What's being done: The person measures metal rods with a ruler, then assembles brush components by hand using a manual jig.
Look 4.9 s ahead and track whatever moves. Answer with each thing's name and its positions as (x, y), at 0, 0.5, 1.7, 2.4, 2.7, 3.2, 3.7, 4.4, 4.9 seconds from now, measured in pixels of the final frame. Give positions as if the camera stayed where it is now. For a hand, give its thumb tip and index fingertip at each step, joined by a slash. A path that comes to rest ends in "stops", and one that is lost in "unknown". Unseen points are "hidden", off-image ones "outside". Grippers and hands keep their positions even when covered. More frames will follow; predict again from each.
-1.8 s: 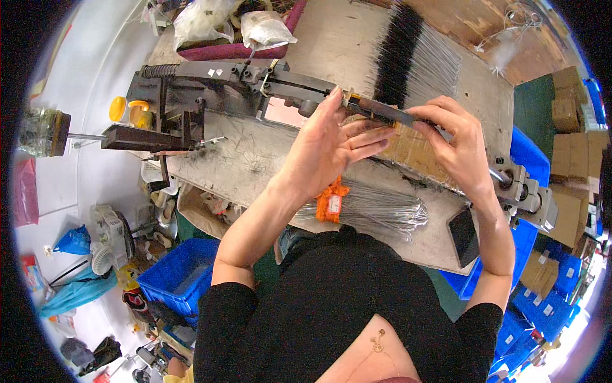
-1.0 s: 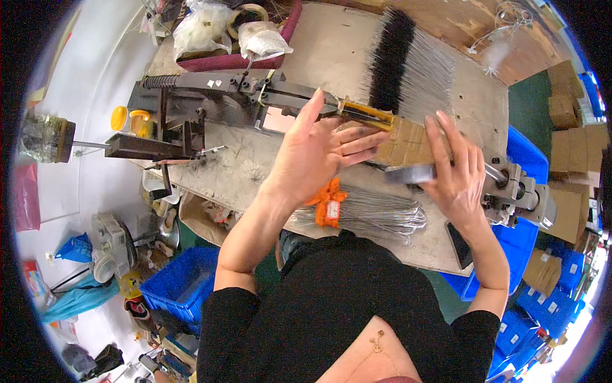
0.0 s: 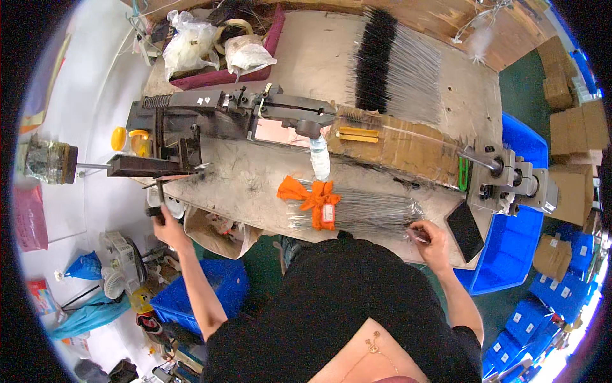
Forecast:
flat steel ruler: (419, 235) (485, 220) (367, 172) (349, 131) (345, 165) (372, 145) (454, 216) (376, 103) (350, 123)
yellow bristle guide block: (359, 135) (359, 135) (359, 135) (359, 135) (359, 135) (365, 132) (428, 220) (363, 122) (343, 112)
white-wrapped clamp lever: (320, 159) (311, 141) hidden (313, 163) (298, 150) stops
folded metal brush wire: hidden (439, 195) (360, 119) hidden hidden hidden (407, 131) stops
left hand: (161, 205)/(164, 208) (341, 155)/(345, 149) (353, 137)/(344, 130) (319, 135)/(345, 133) (329, 156)/(319, 136) (204, 166)/(214, 166) (414, 138)/(418, 151) (347, 118)/(363, 129) (299, 101)/(351, 109)
right hand: (410, 236)/(412, 229) (465, 193)/(465, 188) (382, 152)/(372, 129) (352, 135)/(341, 116) (358, 150)/(341, 121) (395, 144)/(381, 127) (467, 228)/(451, 205) (379, 114)/(370, 106) (383, 134)/(369, 117)

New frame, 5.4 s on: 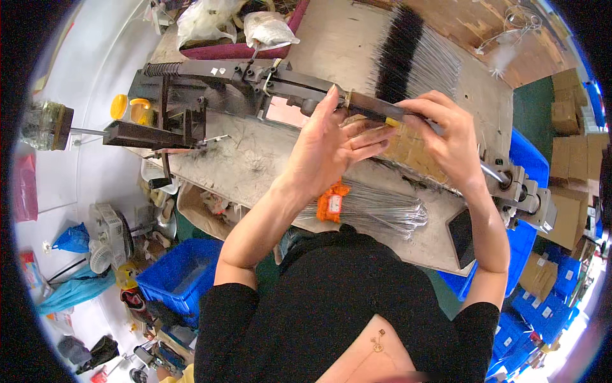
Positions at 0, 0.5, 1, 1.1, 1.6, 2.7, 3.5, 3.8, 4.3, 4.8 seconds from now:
flat steel ruler: (387, 110) (395, 114) (412, 150) (410, 152) (405, 237) (537, 222) (459, 93) (415, 170) (363, 141) (368, 123)
yellow bristle guide block: (381, 116) (375, 109) (375, 108) (374, 109) (375, 118) (380, 138) stops
white-wrapped clamp lever: (322, 137) (322, 137) (322, 137) (322, 137) (322, 137) (334, 116) (316, 137) (316, 137) (316, 137) (326, 129)
folded metal brush wire: (426, 132) (426, 132) (426, 132) (426, 132) (426, 132) (426, 132) (432, 83) hidden hidden hidden
folded metal brush wire: hidden hidden hidden hidden hidden (481, 199) (459, 131) (408, 134) hidden hidden
left hand: (331, 86)/(374, 100) (332, 86)/(376, 100) (325, 81)/(375, 100) (323, 80)/(375, 102) (355, 113)/(382, 121) (373, 146)/(375, 145) (443, 125)/(428, 119) (396, 135)/(375, 129) (345, 157)/(365, 177) (347, 140)/(342, 138)
right hand: (415, 119)/(409, 104) (422, 126)/(416, 112) (437, 155)/(430, 125) (436, 155)/(429, 127) (416, 241)/(414, 229) (519, 184)/(516, 176) (457, 100)/(455, 93) (430, 154)/(426, 130) (376, 130)/(359, 102) (372, 127)/(361, 104)

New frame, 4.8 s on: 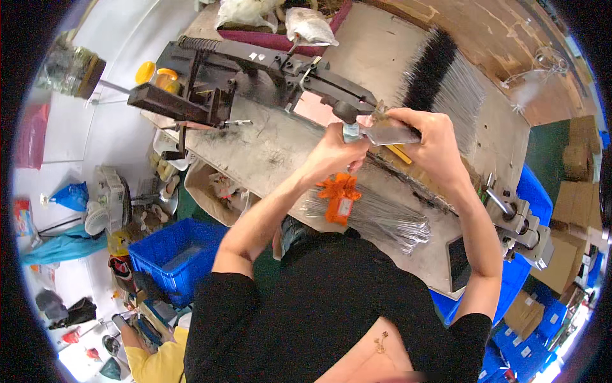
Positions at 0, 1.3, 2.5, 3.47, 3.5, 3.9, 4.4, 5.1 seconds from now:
flat steel ruler: (394, 135) (488, 181) (416, 128) (421, 128) (421, 127) (413, 127) (393, 139) (430, 121)
yellow bristle guide block: (400, 153) (463, 164) (404, 125) stops
white-wrapped clamp lever: (352, 133) (353, 149) stops
left hand: (370, 148)/(365, 145) (416, 134)/(421, 148) (371, 88)/(409, 112) (375, 95)/(411, 114) (374, 95)/(410, 114) (372, 92)/(411, 115) (364, 95)/(408, 113) (369, 92)/(408, 112)
right hand: (397, 139)/(391, 116) (483, 195)/(483, 168) (443, 148)/(437, 129) (444, 146)/(437, 128) (444, 146)/(438, 128) (439, 143)/(433, 125) (423, 155)/(416, 136) (443, 147)/(439, 131)

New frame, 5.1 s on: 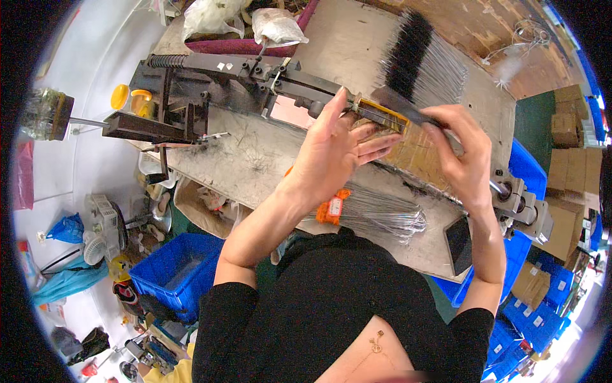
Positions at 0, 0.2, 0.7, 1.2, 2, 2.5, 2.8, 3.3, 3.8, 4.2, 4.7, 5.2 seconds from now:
flat steel ruler: (409, 109) (420, 169) (424, 229) (417, 240) (463, 242) (516, 242) (447, 152) (470, 132) (475, 94) (502, 109) (377, 148) (379, 132)
yellow bristle guide block: (383, 116) (384, 115) (380, 122) (376, 130) stops
white-wrapped clamp lever: (334, 147) (334, 147) (334, 147) (334, 147) (334, 147) (334, 147) (326, 125) (328, 134) (330, 145) (330, 145) (330, 145) (310, 128)
folded metal brush wire: hidden hidden (428, 139) (428, 139) (428, 139) (428, 139) (412, 134) (411, 90) (441, 78) hidden hidden hidden
folded metal brush wire: hidden hidden hidden hidden (426, 229) (456, 201) (311, 66) (312, 6) (252, 23) (464, 150) (369, 109) hidden
left hand: (340, 88)/(385, 102) (338, 85)/(384, 100) (358, 103)/(386, 113) (173, 138)/(140, 139) (199, 168)/(201, 161) (405, 197)/(404, 207) (339, 142)/(358, 155) (418, 75)/(420, 76) (248, 51)/(275, 43) (451, 140)/(439, 131) (309, 114)/(308, 108) (296, 110)/(334, 121)
right hand: (426, 134)/(421, 118) (443, 157)/(440, 131) (434, 222)/(440, 209) (412, 245)/(416, 235) (452, 224)/(450, 225) (491, 201)/(488, 199) (465, 153)/(465, 143) (444, 152)/(438, 152) (468, 95)/(465, 92) (495, 106)/(494, 98) (387, 142)/(383, 113) (382, 136)/(374, 112)

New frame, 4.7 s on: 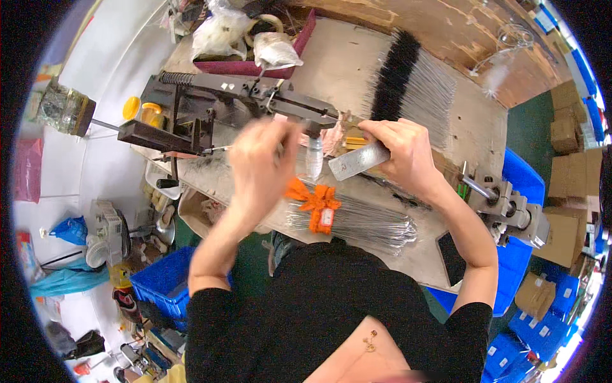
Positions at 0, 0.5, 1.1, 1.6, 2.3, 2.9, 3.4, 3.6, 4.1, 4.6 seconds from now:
flat steel ruler: (361, 161) (361, 145) (373, 199) (384, 180) (392, 122) (414, 128) (392, 131) (383, 132) (398, 119) (405, 230)
yellow bristle guide block: (356, 144) (356, 144) (356, 144) (380, 162) (374, 129) (368, 130) (363, 134) (362, 131) stops
white-wrapped clamp lever: (315, 159) (297, 144) (269, 138) stops
left hand: (296, 131)/(295, 126) (286, 128)/(321, 137) (214, 153)/(228, 158) (230, 158)/(239, 161) (359, 131)/(367, 140) (345, 109)/(377, 126) (322, 106)/(363, 120) (328, 107)/(365, 120) (322, 106)/(362, 117) (319, 104)/(366, 123)
right hand: (371, 154)/(364, 127) (364, 149)/(357, 127) (382, 183)/(368, 162) (407, 183)/(402, 167) (416, 138)/(401, 110) (416, 131)/(409, 117) unknown

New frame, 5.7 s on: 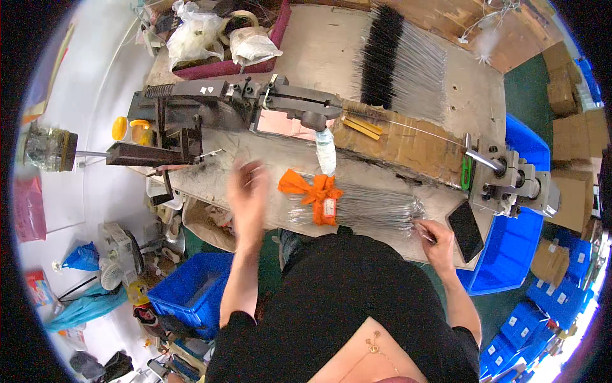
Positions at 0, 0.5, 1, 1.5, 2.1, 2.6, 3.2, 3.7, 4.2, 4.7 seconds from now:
flat steel ruler: (426, 235) (499, 184) (449, 132) (456, 78) (482, 122) (472, 133) (352, 134) (346, 123) (348, 122) (387, 155)
white-wrapped clamp lever: (326, 151) (326, 151) (326, 151) (326, 151) (326, 151) (326, 151) (326, 151) (326, 151) (312, 135) (325, 144)
folded metal brush wire: (411, 128) (401, 127) (374, 150) (422, 70) hidden hidden hidden hidden hidden hidden
folded metal brush wire: hidden (420, 193) (331, 31) (463, 92) (451, 132) (445, 137) (337, 109) hidden hidden hidden
left hand: (264, 174)/(250, 157) (403, 190)/(406, 165) (392, 76)/(397, 77) (421, 86)/(424, 83) (442, 128)/(422, 118) (439, 133)/(417, 129) (349, 224)/(350, 239) (313, 148)/(340, 170) (337, 134)/(343, 137) (200, 157)/(215, 161)
right hand: (420, 231)/(417, 223) (450, 163)/(446, 145) (447, 137)/(439, 126) (451, 78)/(449, 74) (475, 129)/(472, 101) (476, 145)/(473, 108) (361, 128)/(349, 106) (362, 124)/(347, 107) (358, 121)/(345, 106) (391, 140)/(388, 124)

